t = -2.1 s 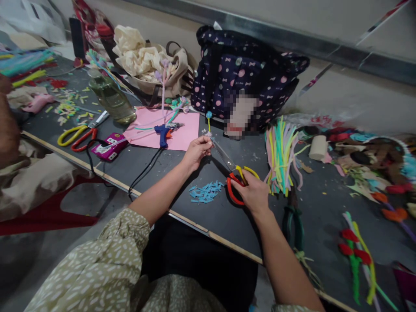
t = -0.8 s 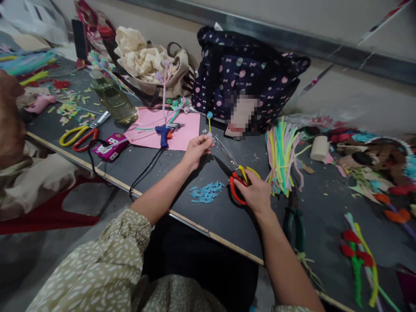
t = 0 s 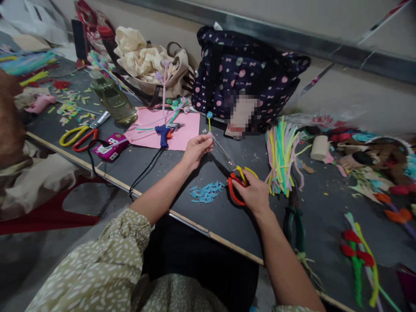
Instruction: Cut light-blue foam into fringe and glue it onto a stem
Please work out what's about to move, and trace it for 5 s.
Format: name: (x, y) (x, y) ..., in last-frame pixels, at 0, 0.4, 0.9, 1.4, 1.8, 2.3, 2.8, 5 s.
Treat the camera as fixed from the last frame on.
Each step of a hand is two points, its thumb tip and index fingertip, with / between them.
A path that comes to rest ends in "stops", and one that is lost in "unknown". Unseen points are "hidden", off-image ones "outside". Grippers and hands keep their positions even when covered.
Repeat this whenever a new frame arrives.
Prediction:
scissors with red and yellow handles: (233, 169) (233, 170) (238, 168) (234, 168) (234, 168) (235, 168) (234, 169) (251, 178)
right hand: (232, 179)/(239, 171) (231, 180)/(236, 171) (231, 179)/(242, 169) (231, 179)/(241, 171) (232, 179)/(240, 171) (233, 179)/(240, 172) (232, 179)/(239, 171) (251, 187)/(260, 190)

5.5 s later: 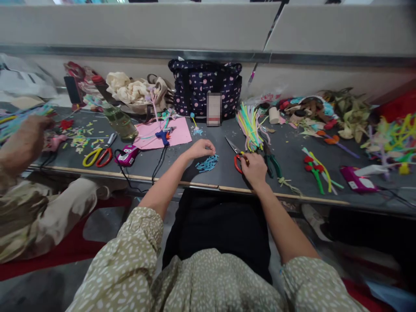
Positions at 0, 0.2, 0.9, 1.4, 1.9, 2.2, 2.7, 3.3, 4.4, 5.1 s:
left hand: (214, 153)/(215, 153) (217, 156)/(219, 156) (192, 155)/(192, 152) (190, 156)/(190, 154) (186, 157)/(187, 153) (187, 153)/(187, 158) (184, 156)/(183, 151) (183, 158)/(184, 154) (161, 155)/(161, 152) (165, 145)/(164, 142)
right hand: (242, 159)/(242, 157) (245, 160)/(242, 158) (256, 160)/(253, 155) (253, 160)/(251, 158) (253, 162)/(251, 158) (255, 160)/(252, 157) (252, 157)/(250, 157) (249, 159)/(248, 159) stops

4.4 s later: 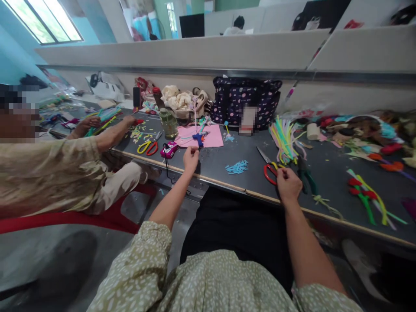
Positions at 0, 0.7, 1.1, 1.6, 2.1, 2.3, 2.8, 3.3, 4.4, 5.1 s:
left hand: (197, 152)/(198, 150) (200, 145)/(199, 142) (204, 145)/(204, 141) (232, 143)/(233, 140) (227, 155)/(226, 153) stops
right hand: (279, 170)/(279, 171) (278, 169)/(279, 171) (277, 169)/(278, 170) (294, 148)/(292, 149) (290, 144)/(293, 148) (295, 141)/(295, 142) (285, 134)/(284, 135) (284, 134)/(284, 133) (285, 128)/(287, 131) (300, 109)/(297, 111)

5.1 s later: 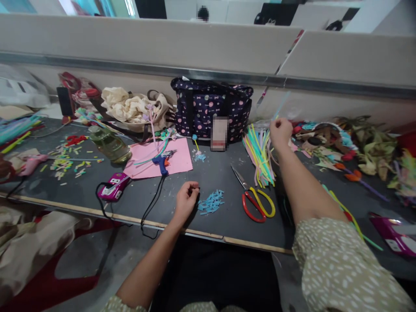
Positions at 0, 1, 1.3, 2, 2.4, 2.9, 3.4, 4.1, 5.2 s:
long light-blue pipe cleaner: (278, 113) (235, 253) outside outside outside outside outside outside outside
left hand: (198, 190)/(198, 186) (221, 240)/(220, 230) outside outside outside outside outside outside outside
right hand: (274, 123)/(270, 125) (248, 240)/(251, 235) outside/(262, 301) outside outside outside outside outside outside

